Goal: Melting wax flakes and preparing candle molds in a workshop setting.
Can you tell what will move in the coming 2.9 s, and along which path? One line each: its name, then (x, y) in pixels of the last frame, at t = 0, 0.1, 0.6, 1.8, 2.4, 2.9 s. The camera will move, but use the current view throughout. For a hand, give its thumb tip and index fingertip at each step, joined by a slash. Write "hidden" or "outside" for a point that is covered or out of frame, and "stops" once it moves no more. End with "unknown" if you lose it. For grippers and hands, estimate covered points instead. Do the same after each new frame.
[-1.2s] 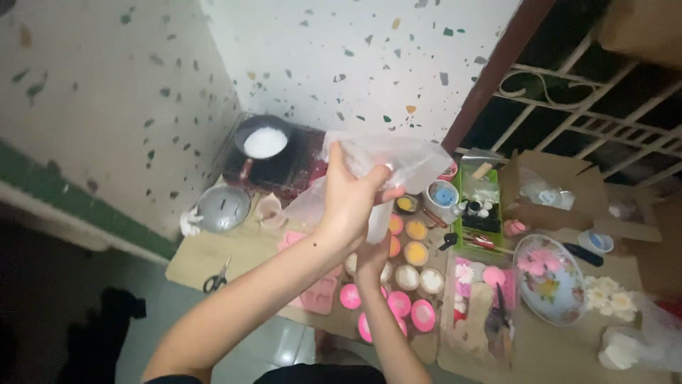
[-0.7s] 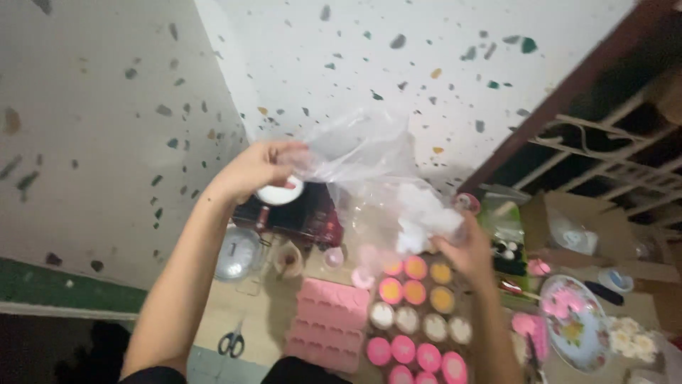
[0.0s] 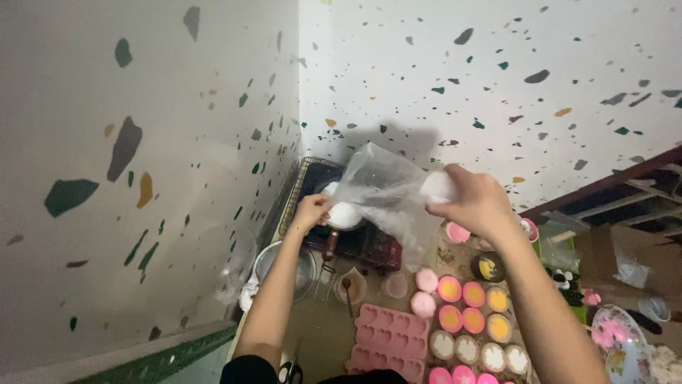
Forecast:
clear plastic bag of white wax flakes: (386, 197) (381, 195) (358, 186) (382, 167) (371, 168) (386, 180)
left hand: (331, 206)/(332, 199) (327, 208)/(327, 195) (397, 238)/(412, 246) (443, 219)/(455, 226) (445, 222)/(454, 214) (460, 239)/(471, 236)
right hand: (431, 210)/(447, 172) (420, 202)/(432, 162) (392, 179)/(399, 147) (394, 135)/(404, 96) (390, 138)/(394, 92) (412, 152)/(416, 109)

